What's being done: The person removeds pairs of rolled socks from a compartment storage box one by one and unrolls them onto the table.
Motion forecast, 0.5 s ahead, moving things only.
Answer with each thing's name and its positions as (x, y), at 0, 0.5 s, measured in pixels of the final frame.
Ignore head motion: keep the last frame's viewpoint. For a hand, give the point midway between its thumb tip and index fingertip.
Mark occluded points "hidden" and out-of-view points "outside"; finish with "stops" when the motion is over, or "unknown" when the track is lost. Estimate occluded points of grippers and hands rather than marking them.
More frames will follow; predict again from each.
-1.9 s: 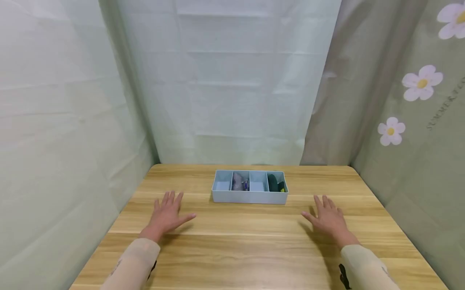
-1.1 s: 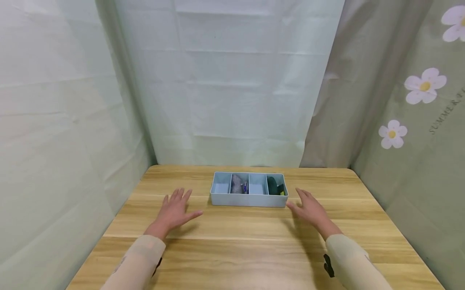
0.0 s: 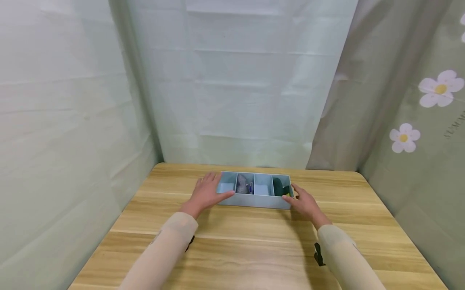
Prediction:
left hand: (220, 182) (230, 175)

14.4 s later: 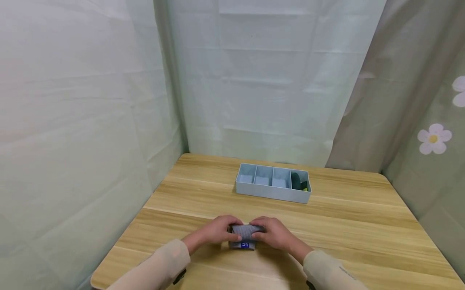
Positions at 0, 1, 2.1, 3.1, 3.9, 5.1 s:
gray pair of socks: (244, 236) (242, 234) (240, 231) stops
left hand: (234, 233) (233, 230) (230, 224) (229, 221) stops
right hand: (242, 230) (240, 226) (239, 235) (239, 241) (235, 242) (235, 243)

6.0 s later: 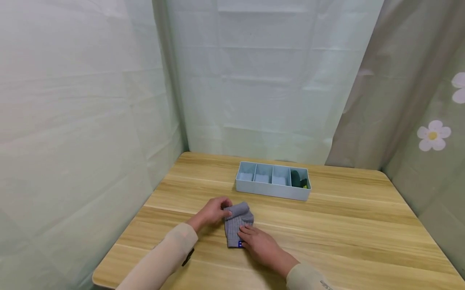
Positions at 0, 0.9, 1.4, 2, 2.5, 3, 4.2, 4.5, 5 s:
gray pair of socks: (238, 224) (237, 222) (238, 221) (237, 220) (238, 219) (236, 218) (236, 215) stops
left hand: (224, 211) (221, 209) (223, 207) (219, 202) (222, 202) (215, 199) (212, 192) (215, 194) (210, 188)

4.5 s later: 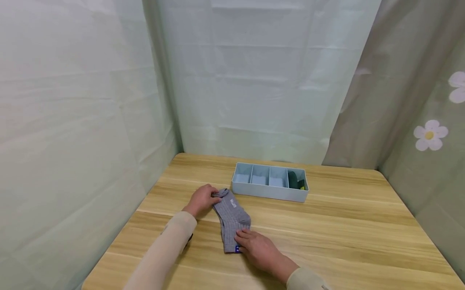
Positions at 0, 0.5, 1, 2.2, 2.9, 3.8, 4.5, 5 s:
left hand: (211, 197) (206, 191) (209, 192) (213, 200) (203, 204) (209, 209) (204, 214) (205, 220)
right hand: (229, 244) (229, 244) (230, 244) (229, 245) (247, 238) (248, 230) (251, 233) (256, 229)

